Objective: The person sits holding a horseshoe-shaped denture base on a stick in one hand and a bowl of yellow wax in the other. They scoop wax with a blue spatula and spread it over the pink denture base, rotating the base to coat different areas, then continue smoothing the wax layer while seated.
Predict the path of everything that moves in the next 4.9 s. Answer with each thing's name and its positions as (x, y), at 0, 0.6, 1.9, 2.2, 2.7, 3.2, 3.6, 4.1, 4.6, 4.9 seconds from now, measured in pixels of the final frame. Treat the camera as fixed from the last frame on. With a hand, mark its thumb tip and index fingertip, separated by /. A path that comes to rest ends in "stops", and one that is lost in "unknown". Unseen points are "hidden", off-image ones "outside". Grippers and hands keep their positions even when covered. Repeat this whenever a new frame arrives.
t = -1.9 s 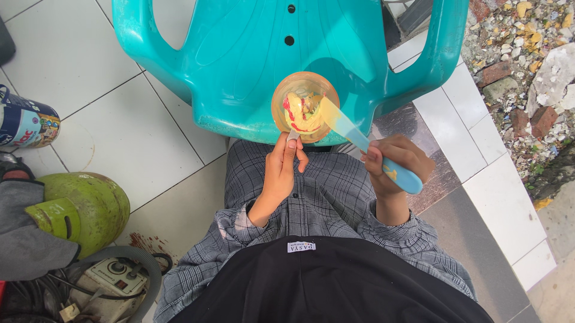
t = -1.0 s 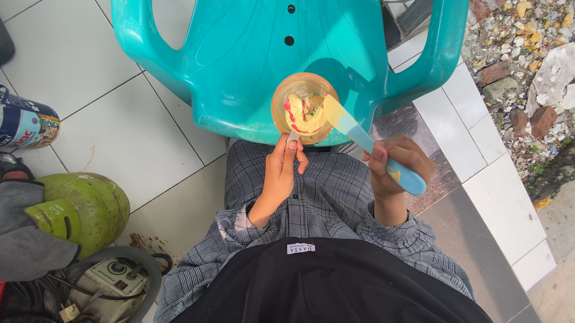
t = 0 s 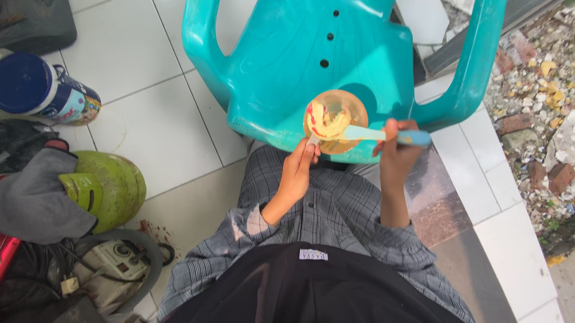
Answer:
horseshoe-shaped dental tray with yellow paste: (323, 128) (311, 95) hidden hidden outside outside outside outside hidden hidden
blue spatula: (381, 135) (364, 104) hidden hidden outside hidden hidden hidden hidden hidden
orange mixing bowl: (337, 121) (333, 93) hidden hidden hidden hidden hidden hidden hidden hidden
left hand: (311, 141)/(318, 150) (299, 97)/(310, 110) unknown
right hand: (391, 120)/(392, 127) (359, 64)/(341, 63) unknown

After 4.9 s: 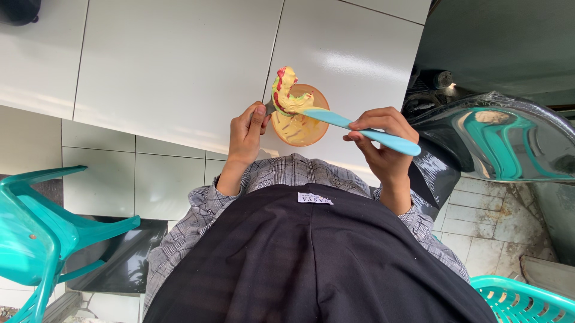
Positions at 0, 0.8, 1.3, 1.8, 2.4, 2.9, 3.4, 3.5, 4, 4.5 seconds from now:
blue spatula: (357, 127) (355, 128) (353, 133) (353, 134) (359, 132) (377, 122) (370, 121) (378, 119) (375, 120) (383, 117)
left hand: (261, 106)/(264, 124) (262, 106)/(264, 125) (264, 108)/(265, 127) (263, 109)/(268, 127) (263, 107)/(268, 125) (263, 107)/(270, 128) (271, 111)/(281, 125) (273, 112)/(283, 124) (281, 118)/(291, 121) (282, 119)/(293, 125)
right hand: (346, 130)/(354, 122) (341, 133)/(352, 123) (339, 138)/(351, 127) (339, 140)/(351, 129) (351, 138)/(363, 129) (375, 130)/(380, 121) (369, 127)/(376, 120) (372, 126)/(380, 119) (374, 126)/(380, 120) (383, 130)/(387, 121)

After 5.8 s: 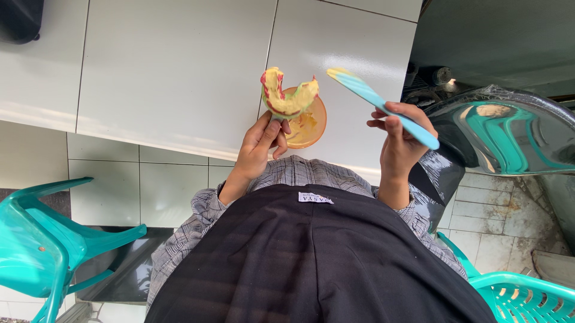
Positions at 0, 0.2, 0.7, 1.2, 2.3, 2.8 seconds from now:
horseshoe-shaped dental tray with yellow paste: (287, 104) (284, 98) (289, 104) (293, 107) (305, 111) (270, 102)
blue spatula: (383, 105) (376, 119) (360, 130) (350, 131) (378, 118) (345, 115)
left hand: (274, 122)/(285, 129) (275, 117)/(282, 125) (278, 120)/(281, 132) (281, 122)/(283, 139) (283, 121)/(291, 135) (244, 106)/(256, 123)
right hand: (390, 118)/(387, 107) (391, 120)/(381, 111) (363, 133)/(360, 122) (354, 132)/(354, 123) (392, 133)/(388, 118) (350, 113)/(353, 106)

